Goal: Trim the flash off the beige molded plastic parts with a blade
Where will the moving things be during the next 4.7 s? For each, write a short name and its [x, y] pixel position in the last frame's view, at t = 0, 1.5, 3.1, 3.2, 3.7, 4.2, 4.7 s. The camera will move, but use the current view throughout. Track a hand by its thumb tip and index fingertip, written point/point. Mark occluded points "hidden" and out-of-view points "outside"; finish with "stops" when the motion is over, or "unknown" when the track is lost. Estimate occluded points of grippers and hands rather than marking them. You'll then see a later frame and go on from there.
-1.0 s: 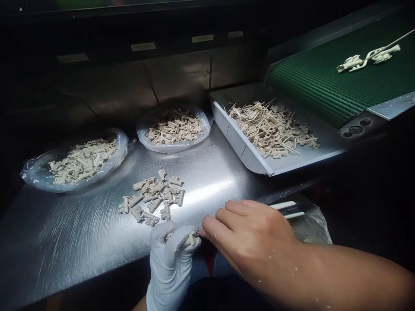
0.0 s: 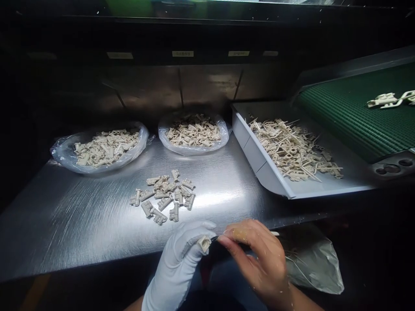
beige molded plastic part: [204, 244] [196, 224] [207, 230] [208, 232] [211, 241] [212, 252] [214, 236]
white-handled utility knife: [243, 236] [233, 252] [234, 241] [234, 240] [236, 240] [238, 245] [239, 240]
left hand: [201, 242]/[211, 235] [193, 220]/[199, 215] [210, 221]/[214, 250] [211, 222]/[213, 250] [213, 230]/[214, 254] [223, 245]/[212, 267] [213, 229]/[213, 257]
right hand: [225, 236]/[225, 242] [215, 244]/[213, 252] [214, 244]/[206, 218] [212, 248]/[207, 215] [225, 240]/[213, 213] [219, 251]/[208, 225] [223, 238]/[212, 214]

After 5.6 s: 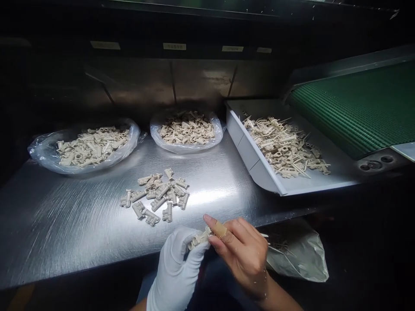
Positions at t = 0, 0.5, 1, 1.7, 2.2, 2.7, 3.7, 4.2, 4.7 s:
beige molded plastic part: [199, 239] [200, 240] [200, 250] [192, 234] [197, 240] [195, 243] [192, 251] [185, 237] [187, 243]
white-handled utility knife: [237, 235] [233, 238] [233, 242] [242, 232] [276, 234] [267, 238] [236, 239] [227, 242] [221, 240]
left hand: [201, 238]/[205, 242] [202, 239]/[203, 248] [212, 257]/[195, 265] [198, 231]/[203, 233] [202, 237]/[204, 248] unknown
right hand: [211, 235]/[205, 214] [214, 239]/[205, 215] [211, 242]/[204, 217] [217, 234]/[204, 214] [230, 238]/[227, 254] [217, 236]/[230, 254] [214, 242]/[220, 251] [213, 241]/[197, 228] [208, 243]/[206, 230]

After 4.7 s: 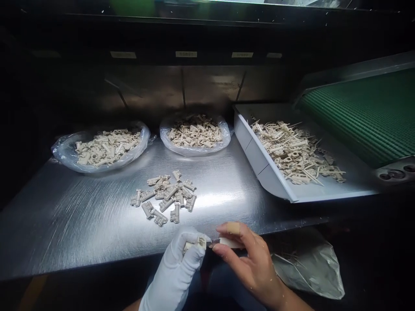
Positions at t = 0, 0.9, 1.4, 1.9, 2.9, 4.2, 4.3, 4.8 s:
beige molded plastic part: [196, 244] [198, 247] [199, 240] [199, 239] [200, 237] [202, 239] [203, 239] [193, 235]
white-handled utility knife: [231, 244] [239, 243] [237, 238] [238, 247] [236, 240] [236, 241] [235, 244] [242, 239]
left hand: [201, 239]/[206, 253] [203, 241]/[206, 254] [201, 239]/[207, 238] unknown
right hand: [218, 246]/[216, 234] [219, 243]/[227, 247] [218, 238]/[225, 239] [214, 244]/[206, 234] [217, 239]/[209, 215] [216, 248]/[204, 226] [220, 244]/[206, 229] [226, 232]/[213, 218]

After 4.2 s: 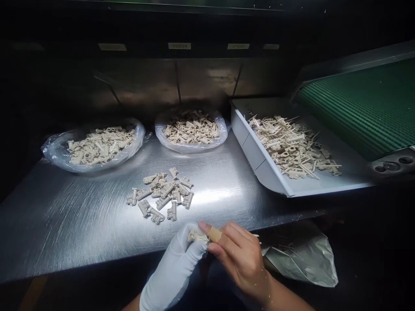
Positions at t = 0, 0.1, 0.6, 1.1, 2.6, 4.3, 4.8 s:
beige molded plastic part: [198, 237] [199, 237] [189, 233] [200, 241] [201, 251] [196, 243] [196, 244]
white-handled utility knife: [232, 238] [231, 241] [238, 235] [282, 237] [247, 238] [263, 220] [264, 223]
left hand: [206, 235]/[207, 253] [206, 233]/[207, 246] [195, 234]/[202, 233] [197, 240]/[207, 240] [200, 244]/[213, 243] [210, 240]/[199, 251] [209, 240]/[198, 252]
right hand: [212, 245]/[200, 223] [216, 242]/[202, 227] [223, 229]/[209, 215] [228, 233]/[229, 242] [221, 241]/[225, 249] [234, 228]/[222, 236] [234, 231]/[225, 240]

